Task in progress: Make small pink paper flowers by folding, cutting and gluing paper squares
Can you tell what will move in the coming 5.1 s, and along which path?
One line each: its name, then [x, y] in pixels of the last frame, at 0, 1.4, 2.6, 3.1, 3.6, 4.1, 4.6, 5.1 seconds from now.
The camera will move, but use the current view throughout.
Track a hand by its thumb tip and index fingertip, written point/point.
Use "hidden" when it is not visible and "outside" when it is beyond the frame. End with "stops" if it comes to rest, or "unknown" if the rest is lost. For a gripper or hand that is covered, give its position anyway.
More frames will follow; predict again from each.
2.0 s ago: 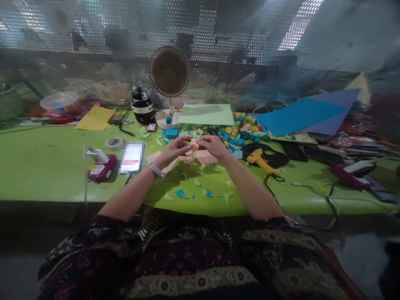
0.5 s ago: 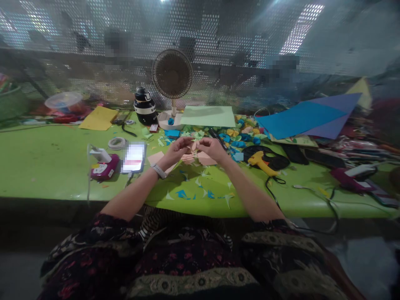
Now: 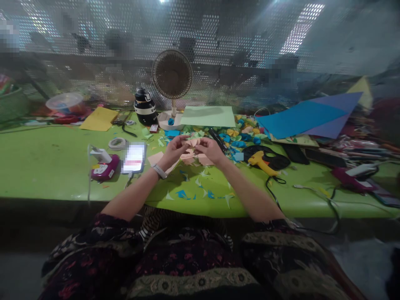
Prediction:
thin yellow craft tool: hidden [200, 147] [195, 146] hidden hidden hidden [198, 146] [192, 146]
left hand: [190, 145]/[189, 138] [193, 145]/[191, 146] [194, 145]/[192, 147] [191, 142]/[190, 146] [189, 140]/[188, 144] [191, 141]/[190, 145] [191, 140]/[186, 146] [193, 145]/[189, 141]
right hand: [192, 147]/[195, 145] [196, 144]/[192, 144] [196, 145]/[189, 141] [190, 150]/[186, 140] [190, 149]/[187, 137] [186, 155]/[185, 138] [196, 146]/[192, 134] [196, 144]/[193, 144]

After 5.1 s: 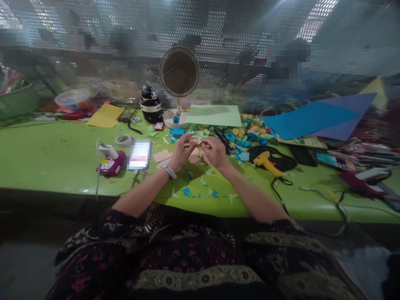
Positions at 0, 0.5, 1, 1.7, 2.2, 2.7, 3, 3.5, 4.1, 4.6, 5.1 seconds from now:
left hand: [199, 143]/[195, 140] [195, 144]/[196, 142] [193, 138]/[194, 133] [194, 139]/[197, 136] [194, 142]/[197, 136] [195, 148]/[199, 140] [192, 147]/[198, 138] [197, 143]/[199, 141] [200, 147]/[201, 145] [194, 148]/[199, 147] [192, 147]/[197, 147]
right hand: [202, 142]/[198, 142] [201, 143]/[198, 144] [204, 142]/[201, 143] [205, 141]/[201, 141] [204, 142]/[200, 141] [200, 144]/[198, 147] [200, 144]/[197, 144] [210, 134]/[207, 138] [203, 138]/[207, 147] [199, 143]/[205, 148] [197, 145]/[200, 149]

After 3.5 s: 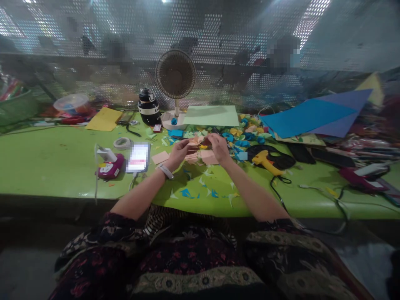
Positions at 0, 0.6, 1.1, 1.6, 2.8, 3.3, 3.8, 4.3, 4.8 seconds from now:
small pink paper flower: [194, 142] [199, 145] [198, 148] [197, 148] [202, 147] [202, 146] [200, 145] [197, 148] [195, 145]
left hand: [195, 143]/[197, 142] [198, 148]/[199, 145] [192, 149]/[197, 148] [191, 148]/[195, 147] [196, 169]/[203, 144] [195, 167]/[206, 142] [201, 154]/[199, 133] [194, 150]/[200, 142] [194, 146]/[196, 144]
right hand: [207, 134]/[204, 138] [201, 138]/[205, 147] [197, 144]/[203, 149] [195, 146]/[198, 150] [197, 146]/[200, 148] [200, 143]/[201, 144] [200, 142]/[201, 144] [196, 147]/[198, 148] [199, 137]/[198, 147]

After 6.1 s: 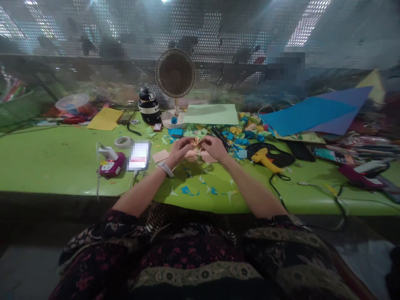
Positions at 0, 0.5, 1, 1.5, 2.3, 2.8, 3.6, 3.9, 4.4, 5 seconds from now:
left hand: [193, 145]/[196, 140] [195, 148]/[196, 140] [197, 146]/[196, 146] [197, 146]/[196, 148] unknown
right hand: [201, 144]/[198, 145] [200, 145]/[199, 147] [201, 145]/[196, 144] [200, 145]/[195, 145] [198, 147]/[192, 145] [195, 150]/[191, 139] [199, 134]/[199, 142] [197, 138]/[196, 146] [193, 141]/[197, 149] [194, 143]/[200, 149]

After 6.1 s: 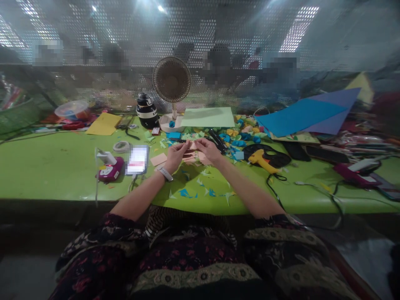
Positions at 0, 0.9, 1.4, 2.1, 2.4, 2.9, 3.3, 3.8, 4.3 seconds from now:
right hand: [193, 142]/[194, 144] [197, 137]/[199, 147] [192, 142]/[198, 151] [191, 144]/[200, 152] [190, 145]/[199, 153] [189, 147]/[196, 153] [192, 143]/[198, 149] [195, 142]/[198, 146] [192, 149]/[191, 142]

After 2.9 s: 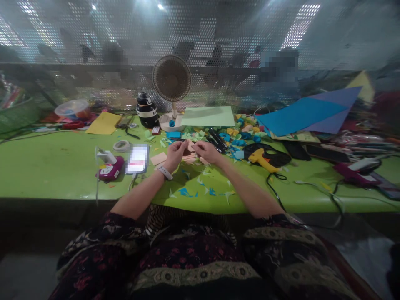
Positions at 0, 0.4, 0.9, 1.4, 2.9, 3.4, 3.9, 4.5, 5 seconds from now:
small pink paper flower: [191, 146] [191, 139] [193, 141] [193, 144] [194, 145] [202, 151] stops
left hand: [190, 139]/[187, 148] [187, 138]/[188, 143] [193, 143]/[190, 141] [192, 147]/[191, 148] [192, 145]/[189, 149] [190, 143]/[188, 147] [182, 137]/[181, 140] [167, 126]/[166, 129] [169, 128]/[166, 131]
right hand: [189, 147]/[196, 152] [193, 142]/[198, 148] [195, 141]/[198, 146] [192, 149]/[191, 141] [200, 145]/[198, 147] [207, 149]/[203, 151] [211, 151]/[206, 151] [218, 146]/[213, 144] [224, 142]/[221, 141]

